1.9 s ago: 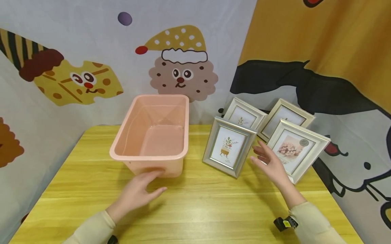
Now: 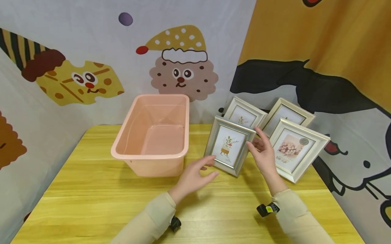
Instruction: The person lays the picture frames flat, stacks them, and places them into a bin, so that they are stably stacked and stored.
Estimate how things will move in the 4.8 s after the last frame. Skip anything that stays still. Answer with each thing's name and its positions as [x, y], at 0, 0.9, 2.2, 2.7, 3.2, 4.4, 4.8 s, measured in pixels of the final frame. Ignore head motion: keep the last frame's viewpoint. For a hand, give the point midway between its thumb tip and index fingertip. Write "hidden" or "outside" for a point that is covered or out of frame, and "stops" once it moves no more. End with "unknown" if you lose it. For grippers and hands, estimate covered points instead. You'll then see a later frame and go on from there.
silver-gray picture frame: [229, 146] [244, 156] [246, 153] [240, 154] [231, 158] [219, 167] [218, 168]
left hand: [218, 166] [215, 150] [229, 162] [221, 164] [211, 168] [200, 176] [200, 177]
right hand: [253, 135] [273, 139] [275, 139] [267, 139] [255, 138] [239, 147] [236, 150]

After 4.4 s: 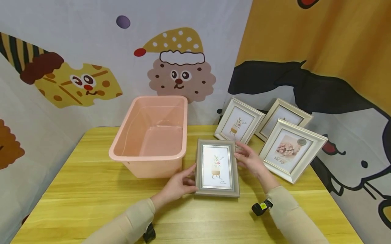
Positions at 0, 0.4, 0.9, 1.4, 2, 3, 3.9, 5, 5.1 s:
left hand: [198, 177] [198, 178] [198, 179] [198, 178] [198, 178] [199, 176] [207, 172] [222, 171] [224, 171]
right hand: [237, 148] [234, 151] [233, 153] [232, 154] [231, 158] [238, 159] [260, 160] [306, 153] [314, 152]

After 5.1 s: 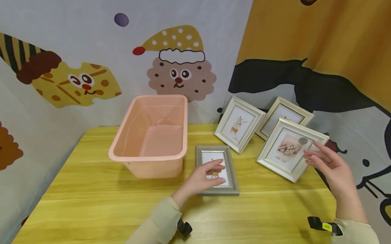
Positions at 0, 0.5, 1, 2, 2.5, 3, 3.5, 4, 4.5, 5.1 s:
white frame with pink flower picture: [291, 150] [291, 150] [291, 150] [288, 151] [281, 153] [276, 154] [272, 159] [270, 158] [265, 152] [260, 152]
left hand: [226, 171] [227, 171] [232, 171] [242, 169] [240, 158] [241, 151] [242, 150] [242, 155] [245, 163] [241, 162]
right hand: [316, 151] [341, 148] [333, 144] [322, 143] [314, 142] [310, 142] [303, 144] [300, 143] [297, 141] [291, 141]

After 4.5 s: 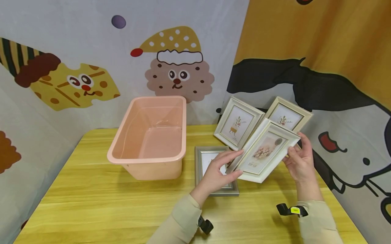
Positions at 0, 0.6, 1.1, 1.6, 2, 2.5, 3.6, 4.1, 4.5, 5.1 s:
white frame with pink flower picture: [264, 151] [259, 152] [253, 154] [244, 152] [238, 151] [232, 152] [222, 158] [218, 164] stops
left hand: [243, 162] [239, 161] [232, 161] [225, 159] [218, 160] [213, 160] [204, 166] [200, 172] stops
right hand: [296, 140] [290, 140] [282, 139] [274, 134] [265, 132] [256, 137] [245, 157] [239, 161] [237, 162] [235, 162]

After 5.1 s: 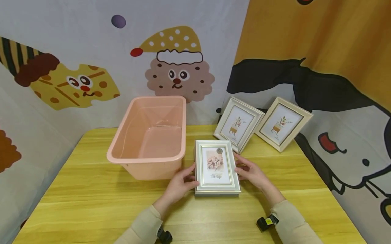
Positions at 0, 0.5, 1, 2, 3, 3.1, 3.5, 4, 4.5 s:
left hand: [198, 173] [198, 174] [198, 174] [200, 171] [209, 166] [210, 167] [211, 166] [214, 165] [218, 163]
right hand: [235, 162] [234, 162] [234, 163] [247, 151] [263, 135] [263, 132] [264, 123] [260, 117] [263, 118]

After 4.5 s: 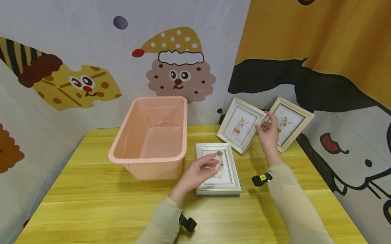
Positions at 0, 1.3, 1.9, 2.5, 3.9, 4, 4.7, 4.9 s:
white frame with potted plant picture: [241, 125] [266, 131] [259, 140] [257, 148] [248, 142] [246, 142] [235, 148] [231, 150]
left hand: [219, 163] [226, 150] [227, 141] [232, 140] [226, 154] [225, 155] [213, 160] [210, 162]
right hand: [264, 118] [299, 123] [290, 128] [285, 129] [275, 128] [274, 128] [262, 129] [256, 130]

